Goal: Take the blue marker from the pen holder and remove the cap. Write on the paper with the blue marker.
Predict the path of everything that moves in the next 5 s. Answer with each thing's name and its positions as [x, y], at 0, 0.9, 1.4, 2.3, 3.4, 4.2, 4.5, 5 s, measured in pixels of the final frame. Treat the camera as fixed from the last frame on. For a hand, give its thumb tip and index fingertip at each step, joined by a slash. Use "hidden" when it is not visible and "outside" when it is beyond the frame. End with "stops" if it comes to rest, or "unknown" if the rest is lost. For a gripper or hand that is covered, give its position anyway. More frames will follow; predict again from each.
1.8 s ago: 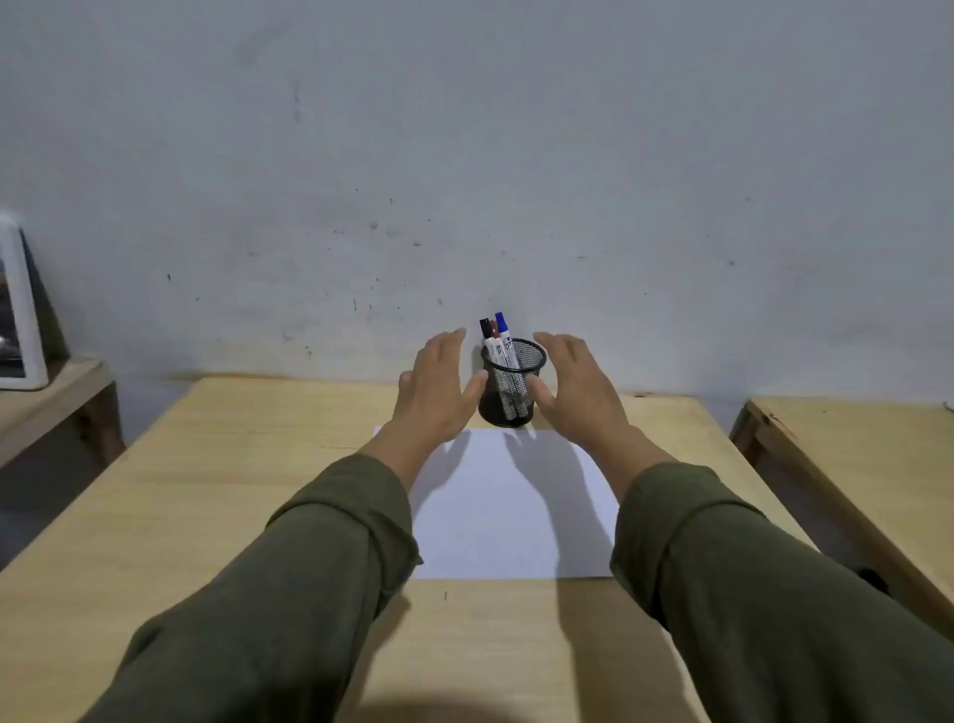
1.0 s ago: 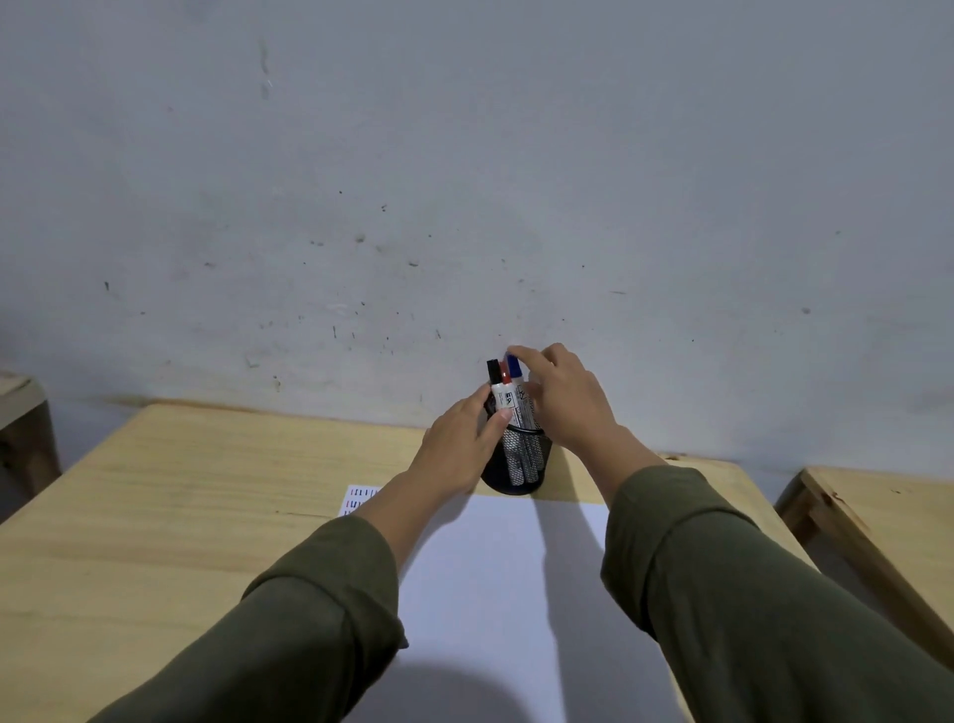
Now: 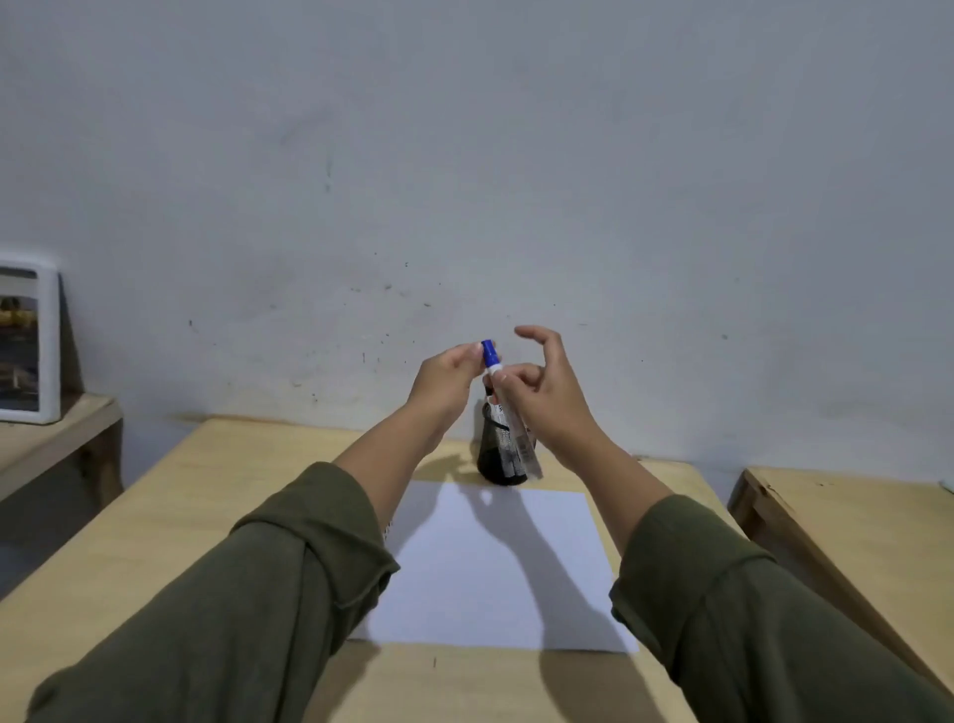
blue marker with white barrel: [513, 414] [524, 442] [506, 454] [471, 514] [412, 565] [403, 571] [405, 569] [442, 539]
blue marker cap: [489, 352] [448, 415] [432, 429] [315, 506] [315, 548] stops
left hand: [476, 345]/[497, 346] [445, 396]/[454, 400] [422, 408]/[437, 403] [327, 503]/[327, 497] [339, 613]/[306, 544] [340, 614]/[304, 542] [341, 613]/[303, 541] [328, 550]/[327, 511]
right hand: [498, 371]/[513, 334] [509, 419]/[484, 416] [491, 429]/[472, 430] [439, 496]/[430, 494] [375, 573]/[369, 583] [367, 577]/[364, 592] [368, 580]/[367, 590] [405, 534]/[398, 538]

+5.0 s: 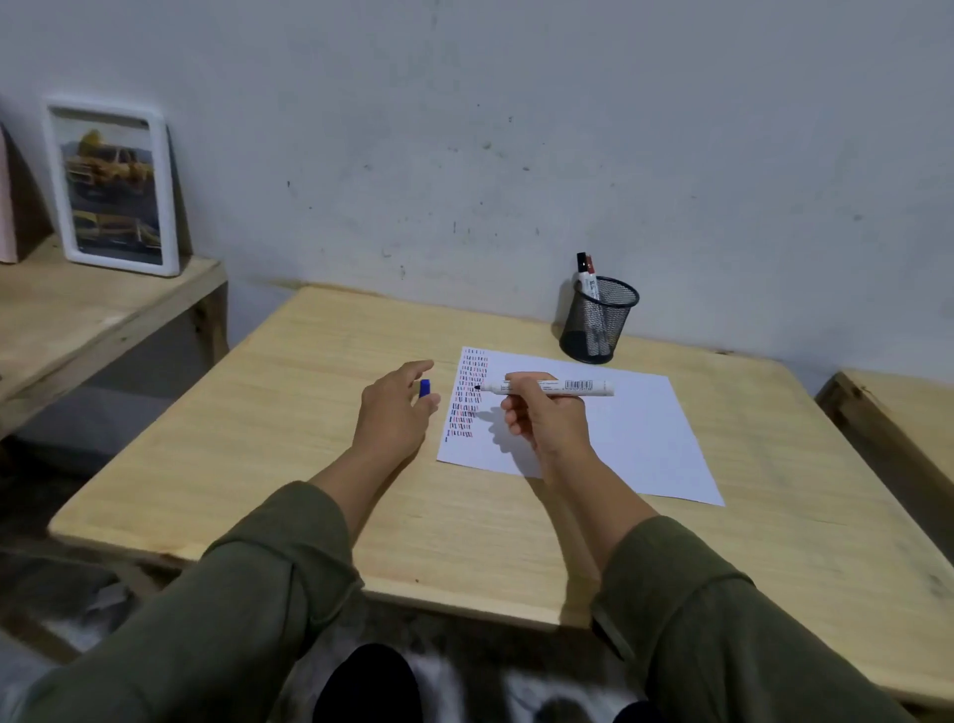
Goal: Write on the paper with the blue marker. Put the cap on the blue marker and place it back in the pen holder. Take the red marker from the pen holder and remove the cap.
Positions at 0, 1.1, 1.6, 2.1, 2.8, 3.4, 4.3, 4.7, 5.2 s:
blue marker with white barrel: [547, 388] [641, 332] [653, 337] [640, 298] [626, 259] [606, 295] stops
blue marker cap: [425, 389] [562, 319] [576, 313] [626, 236] [624, 224] [599, 261] stops
red marker with white barrel: [598, 304] [598, 304] [598, 304] [598, 304] [598, 304] [605, 294] [656, 212] [642, 294] [671, 302]
red marker cap: [590, 264] [590, 264] [590, 264] [590, 264] [590, 264] [594, 262] [665, 170] [611, 238] [596, 258]
left hand: [434, 395]/[430, 364] [558, 302]/[564, 306] [565, 301]/[572, 298] [620, 248]/[615, 248] [598, 284]/[578, 269] [596, 288]/[581, 274] [581, 234]/[572, 234] [616, 234]/[622, 225] [588, 264]/[577, 276]
right hand: [511, 382]/[505, 384] [592, 323]/[580, 314] [593, 326]/[592, 304] [623, 299]/[635, 269] [617, 267]/[618, 207] [605, 279]/[591, 246] [656, 190]/[689, 168] [616, 256]/[629, 233] [643, 289]/[619, 282]

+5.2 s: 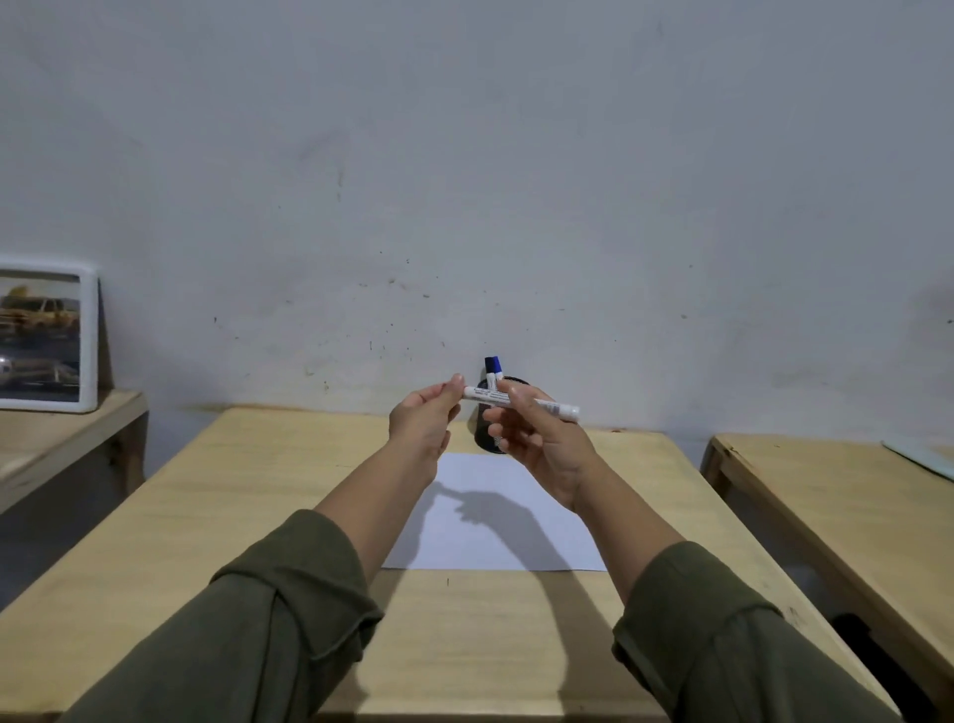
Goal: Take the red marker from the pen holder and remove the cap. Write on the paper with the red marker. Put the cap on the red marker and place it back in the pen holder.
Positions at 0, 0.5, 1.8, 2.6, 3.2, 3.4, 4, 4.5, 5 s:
red marker with white barrel: [516, 402] [515, 410] [453, 481] [419, 511] [414, 515] [416, 515] [440, 496] [489, 447] [511, 439]
red marker cap: [475, 368] [458, 389] hidden [338, 512] [338, 512] [338, 512] [381, 475] [419, 443] [455, 435]
left hand: [465, 374]/[459, 384] [451, 381]/[461, 373] [341, 500]/[347, 493] [363, 553]/[337, 504] [363, 553]/[334, 502] [362, 553]/[336, 504] [344, 511]/[351, 494] [414, 439]/[417, 437] [453, 424]/[455, 430]
right hand: [504, 392]/[490, 386] [501, 390]/[485, 387] [436, 466]/[429, 469] [393, 516]/[391, 523] [386, 518]/[386, 523] [388, 523]/[387, 528] [411, 487]/[409, 488] [459, 438]/[458, 440] [473, 437]/[476, 439]

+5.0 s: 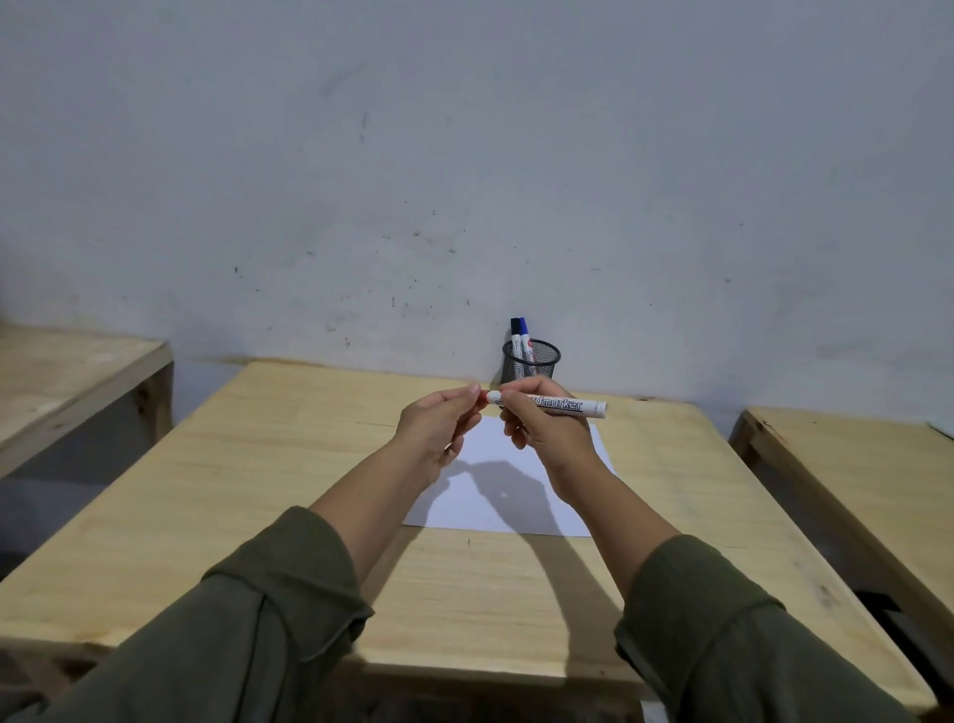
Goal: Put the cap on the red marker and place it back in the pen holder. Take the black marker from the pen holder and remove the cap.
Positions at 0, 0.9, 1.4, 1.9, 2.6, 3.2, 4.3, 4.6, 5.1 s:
red marker with white barrel: [544, 402] [491, 362] [548, 319] [535, 342] hidden hidden [519, 364] stops
red marker cap: [481, 397] [456, 330] [553, 267] [534, 300] hidden hidden [513, 330] stops
black marker with white barrel: [517, 356] [517, 356] [517, 356] [517, 356] [519, 358] [521, 358] [485, 406] [450, 425] [484, 396]
black marker cap: [516, 326] [516, 326] [516, 326] [516, 326] [516, 325] [520, 326] [461, 352] [408, 379] [423, 376]
left hand: [480, 385]/[481, 392] [448, 328]/[457, 320] [514, 334]/[505, 324] [513, 349]/[501, 340] [510, 349]/[504, 343] [511, 349]/[504, 344] [460, 338]/[472, 330] [409, 362]/[412, 368] [416, 370]/[424, 367]
right hand: [501, 399]/[503, 402] [507, 365]/[483, 344] [546, 322]/[562, 260] [530, 343]/[531, 290] [524, 347]/[512, 312] [516, 340]/[513, 320] [466, 369]/[465, 355] [441, 393]/[431, 395] [471, 376]/[456, 378]

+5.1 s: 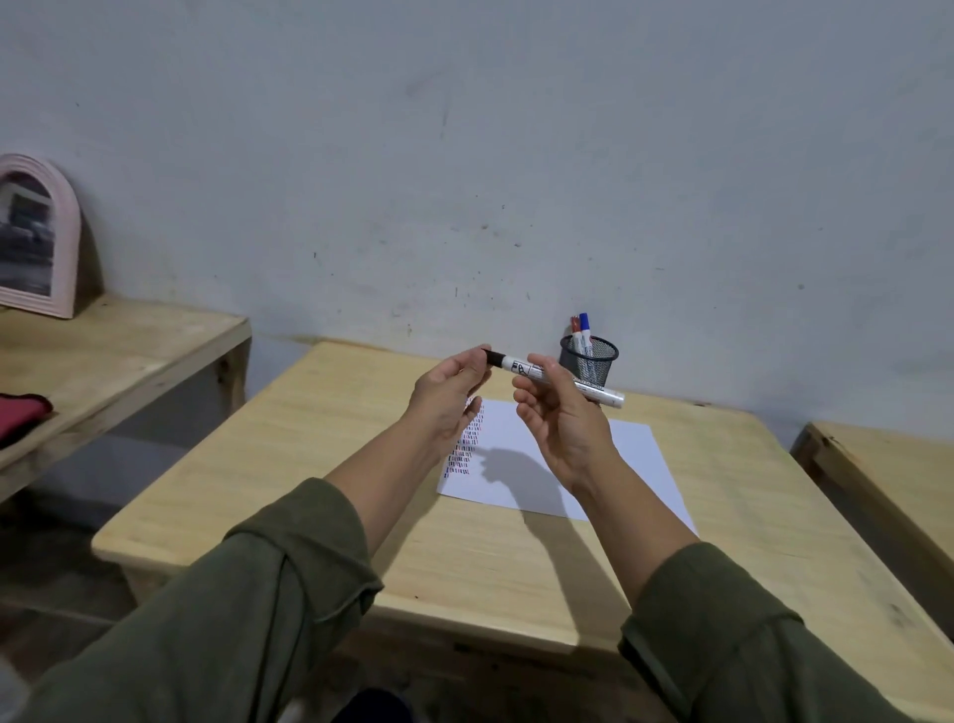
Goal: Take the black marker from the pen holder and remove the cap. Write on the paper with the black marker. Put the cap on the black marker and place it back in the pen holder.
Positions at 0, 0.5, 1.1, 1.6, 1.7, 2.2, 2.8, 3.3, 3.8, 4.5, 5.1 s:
black marker with white barrel: [553, 379] [552, 384] [539, 438] [513, 441] [510, 443] [506, 448] [504, 449] [538, 443] [588, 407] [619, 391] [622, 387]
black marker cap: [493, 358] [494, 362] [454, 408] [425, 441] [425, 441] [425, 441] [425, 441] [429, 438] [504, 386] [545, 372] [557, 365]
left hand: [486, 351]/[494, 350] [490, 349]/[494, 349] [437, 431]/[432, 430] [446, 470]/[415, 420] [445, 481]/[414, 421] [444, 482]/[413, 417] [444, 484]/[412, 417] [432, 441]/[440, 430] [497, 378]/[503, 374] [540, 359]/[542, 362] [554, 354]/[554, 361]
right hand: [540, 360]/[526, 360] [534, 368]/[519, 362] [501, 428]/[500, 432] [482, 443]/[476, 457] [481, 448]/[475, 466] [478, 449]/[472, 467] [478, 455]/[472, 472] [500, 438]/[491, 427] [549, 392]/[541, 383] [578, 376]/[563, 371] [586, 362]/[569, 356]

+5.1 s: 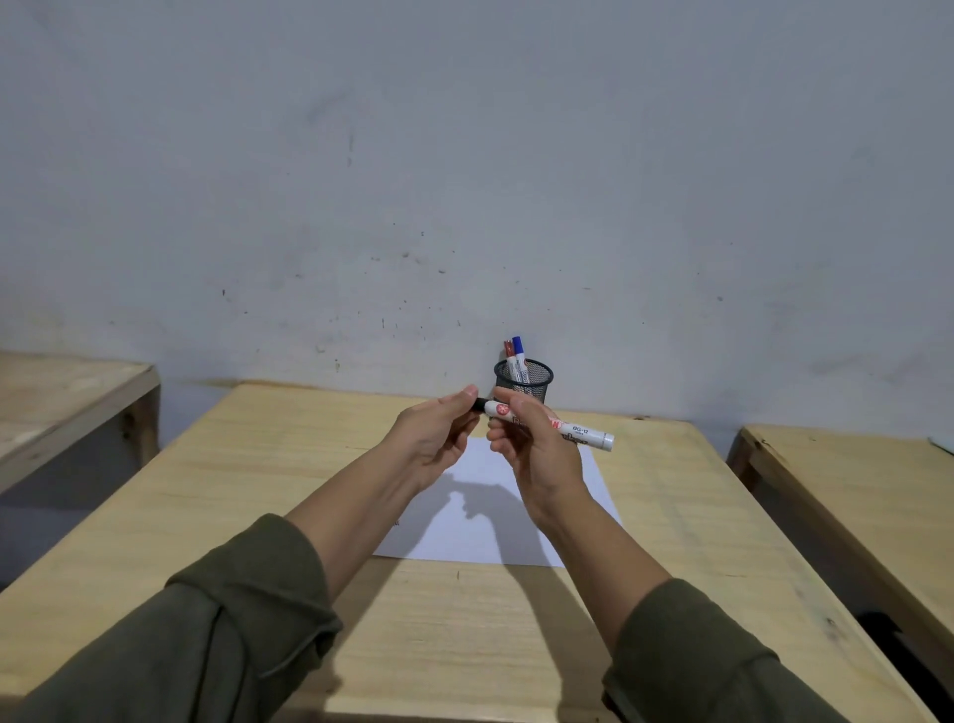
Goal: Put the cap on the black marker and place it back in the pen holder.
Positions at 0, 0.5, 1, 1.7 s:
black marker with white barrel: [546, 423] [489, 403] [538, 334] [511, 379]
black marker cap: [479, 404] [445, 365] [549, 289] [503, 341]
left hand: [477, 392]/[477, 399] [442, 354]/[453, 354] [507, 357]/[495, 343] [511, 381]/[496, 366]
right hand: [508, 399]/[490, 395] [506, 375]/[475, 382] [537, 332]/[554, 271] [512, 377]/[516, 367]

